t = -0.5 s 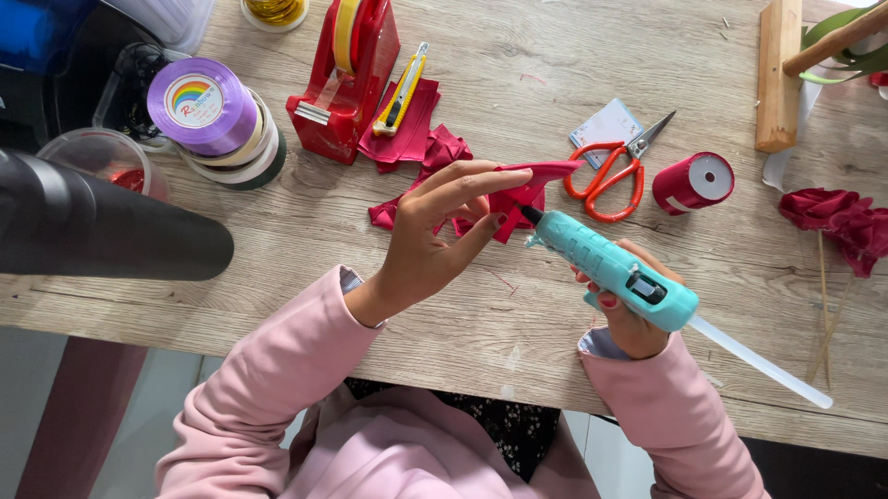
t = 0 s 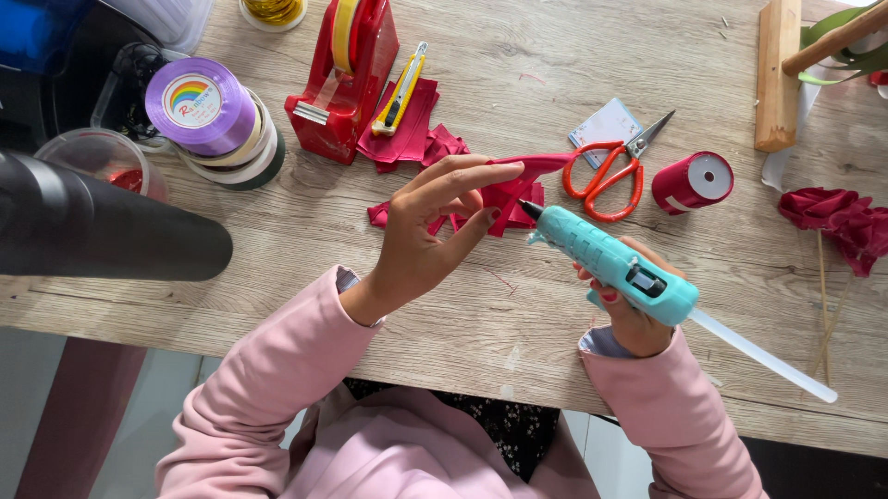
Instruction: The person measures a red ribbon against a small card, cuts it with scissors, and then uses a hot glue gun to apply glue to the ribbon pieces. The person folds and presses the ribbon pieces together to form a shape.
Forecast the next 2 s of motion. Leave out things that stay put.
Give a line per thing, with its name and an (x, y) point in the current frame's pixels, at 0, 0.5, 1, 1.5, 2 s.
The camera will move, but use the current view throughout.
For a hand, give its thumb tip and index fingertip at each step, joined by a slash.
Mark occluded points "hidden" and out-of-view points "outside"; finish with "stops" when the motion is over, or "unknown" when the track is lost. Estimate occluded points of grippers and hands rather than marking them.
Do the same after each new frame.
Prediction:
turquoise hot glue gun: (613, 266) (643, 268) (634, 262) (632, 260) (563, 301)
red satin ribbon piece: (518, 177) (526, 185) (530, 194) (527, 189) (484, 158)
left hand: (498, 205)/(513, 162) (501, 213)/(518, 173) (510, 217)/(530, 180) (506, 216)/(523, 176) (474, 177)/(481, 134)
right hand: (584, 279)/(592, 238) (621, 286)/(607, 254) (611, 279)/(604, 250) (616, 276)/(599, 262) (555, 336)/(556, 280)

